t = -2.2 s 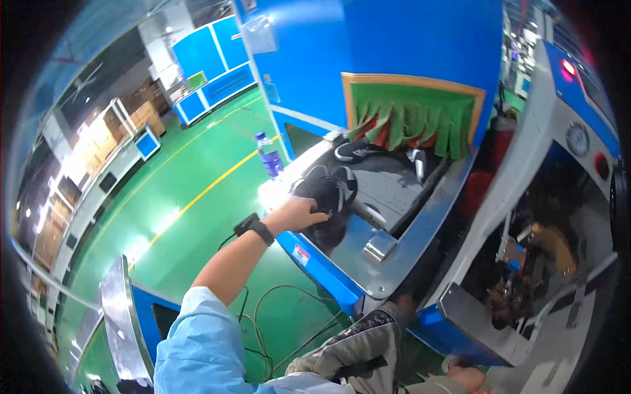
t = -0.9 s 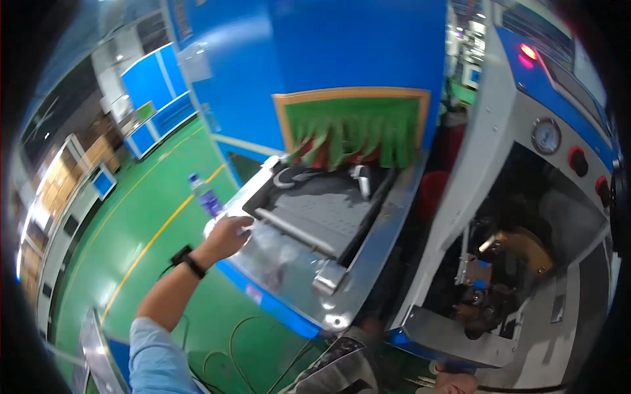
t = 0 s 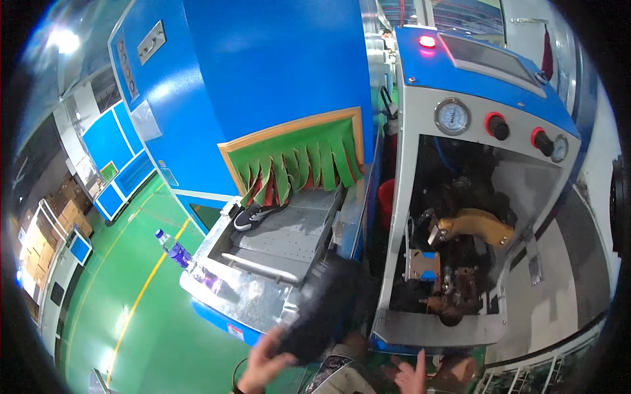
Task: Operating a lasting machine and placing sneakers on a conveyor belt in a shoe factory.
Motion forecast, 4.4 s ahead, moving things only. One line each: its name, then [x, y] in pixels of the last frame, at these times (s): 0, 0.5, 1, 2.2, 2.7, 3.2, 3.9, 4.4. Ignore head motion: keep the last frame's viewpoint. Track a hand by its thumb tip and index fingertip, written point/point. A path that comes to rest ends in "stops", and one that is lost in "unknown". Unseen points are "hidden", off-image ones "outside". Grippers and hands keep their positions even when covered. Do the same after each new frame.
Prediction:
black sneaker with white stripes: [323, 307] [421, 392] [466, 391] [452, 376] outside outside outside [453, 393]
green shoe last: hidden [409, 363] [463, 346] [437, 352] [416, 374] outside [395, 382] [453, 365]
left hand: [294, 361]/[282, 327] outside/[400, 380] [386, 357]/[399, 368] [387, 355]/[396, 351] outside outside outside [408, 384]/[411, 381]
right hand: outside/[422, 356] outside/[456, 377] [495, 378]/[486, 346] [467, 373]/[474, 331] [459, 387]/[459, 360] [480, 251]/[471, 218] [477, 277]/[486, 234] [457, 387]/[466, 356]

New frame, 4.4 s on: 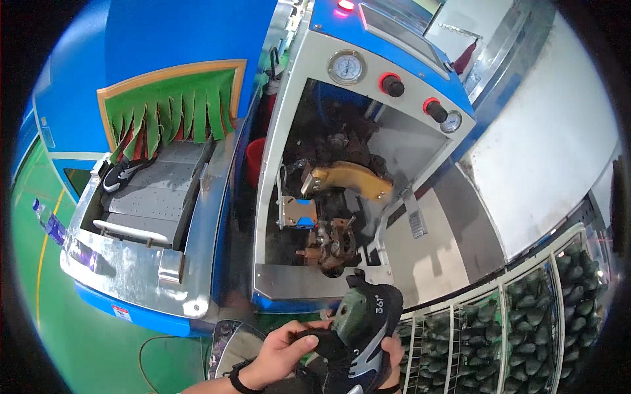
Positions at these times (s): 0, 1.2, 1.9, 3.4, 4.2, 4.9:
black sneaker with white stripes: [365, 343] [368, 223] [351, 358] [107, 273] [113, 245] [112, 272]
green shoe last: [352, 315] hidden [349, 240] [357, 244] outside hidden
left hand: [314, 339]/[317, 336] [342, 313]/[349, 315] [311, 330]/[324, 340] [101, 302]/[94, 291] [102, 275]/[98, 275] [202, 312]/[203, 300]
right hand: [365, 336]/[362, 306] [369, 210]/[383, 165] [345, 390]/[351, 350] [383, 267]/[366, 240] outside outside

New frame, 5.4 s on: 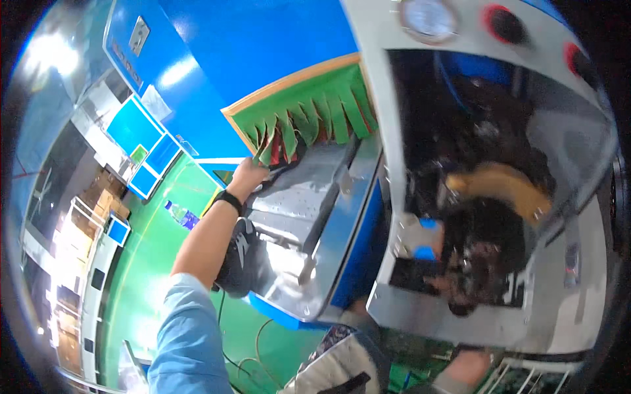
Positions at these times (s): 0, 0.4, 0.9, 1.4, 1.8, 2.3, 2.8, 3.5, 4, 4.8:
black sneaker with white stripes: [268, 177] [283, 177] [219, 203] outside [460, 374] [472, 255] [482, 267] outside outside outside
green shoe last: hidden hidden [269, 181] [399, 387] [484, 295] hidden hidden [512, 285] [500, 338] outside
left hand: [270, 173]/[264, 170] [294, 177]/[283, 160] [289, 230]/[272, 177] outside/[399, 393] [422, 386]/[412, 391] [443, 304]/[447, 319] [457, 328]/[460, 336] [433, 383]/outside [376, 373]/[383, 365] outside
right hand: outside outside [444, 391]/[461, 372] outside/[442, 385] [502, 359]/[564, 275] [508, 248]/[527, 185] [523, 234]/[546, 158] outside/[501, 381] outside/[518, 362] outside

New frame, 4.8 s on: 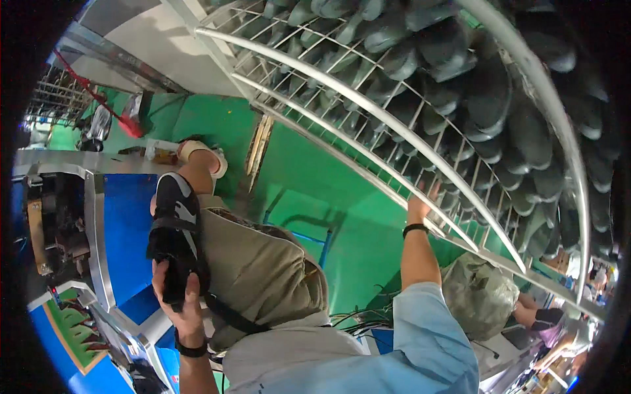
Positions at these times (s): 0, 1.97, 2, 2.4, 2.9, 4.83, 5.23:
black sneaker with white stripes: [146, 376] outside outside outside hidden hidden hidden
black sneaker with white stripes: [176, 239] [154, 387] [160, 393] outside hidden hidden hidden
black sneaker with white stripes: [90, 316] [90, 316] [90, 316] [90, 316] [90, 316] [90, 296] [34, 266]
green shoe last: hidden hidden hidden hidden hidden [99, 251] [48, 240]
left hand: [190, 280]/[161, 263] outside outside outside outside [108, 331]/[112, 324] [131, 304]/[144, 301]
right hand: [416, 183]/[433, 181] [165, 204]/[160, 195] [161, 205]/[157, 197] [150, 244]/[148, 240] [157, 208]/[143, 190] [84, 257]/[83, 232] unknown

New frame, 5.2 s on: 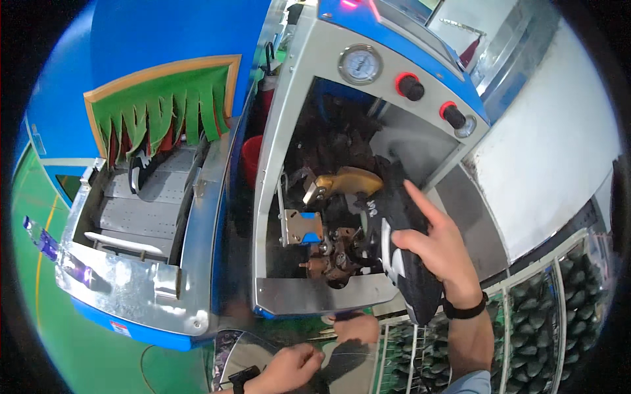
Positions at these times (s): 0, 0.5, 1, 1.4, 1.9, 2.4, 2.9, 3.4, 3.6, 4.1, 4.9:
black sneaker with white stripes: [404, 251] [384, 228] [400, 248] [365, 380] [288, 361] [328, 350] [333, 352] [185, 335] [91, 235] [78, 264] [78, 264]
black sneaker with white stripes: [143, 170] [143, 170] [143, 170] [143, 170] [143, 170] [143, 170] [143, 170] [143, 170] [143, 170] [143, 170] [196, 256]
green shoe last: [365, 223] [373, 233] [380, 243] [387, 252] [367, 274] outside outside hidden hidden hidden hidden
left hand: [322, 354]/[315, 358] [321, 355]/[315, 354] [347, 363]/[340, 363] [342, 348]/[360, 348] [284, 370]/[285, 353] [322, 385]/[315, 372] [328, 387]/[328, 375] [174, 346]/[163, 311] [68, 266]/[68, 243] [108, 235]/[99, 224] [160, 318]/[185, 299]
right hand: [398, 240]/[407, 188] [373, 212]/[386, 172] [392, 251]/[423, 196] outside/[388, 370] [376, 342]/[396, 287] outside outside outside outside [345, 357]/[367, 337] [319, 357]/[324, 328]

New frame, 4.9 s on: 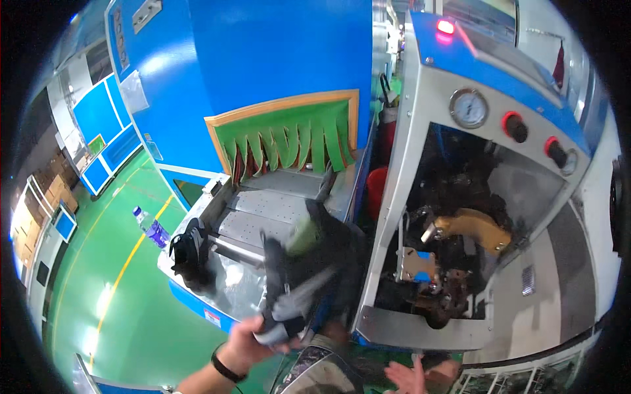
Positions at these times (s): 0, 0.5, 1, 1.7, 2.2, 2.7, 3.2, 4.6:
black sneaker with white stripes: [308, 276] outside outside [495, 301] [483, 281] [495, 283] outside outside
green shoe last: [304, 236] [381, 381] [441, 376] [472, 272] [470, 256] [466, 241] [483, 298] hidden
left hand: [257, 320]/[286, 309] outside/[389, 385] outside [410, 345]/[405, 352] [407, 318]/[409, 324] [434, 343]/[432, 355] [426, 378]/[439, 391] outside
right hand: [389, 391]/[406, 365] outside outside/[461, 358] [508, 289]/[524, 246] [477, 254]/[490, 217] [502, 263]/[521, 208] outside unknown

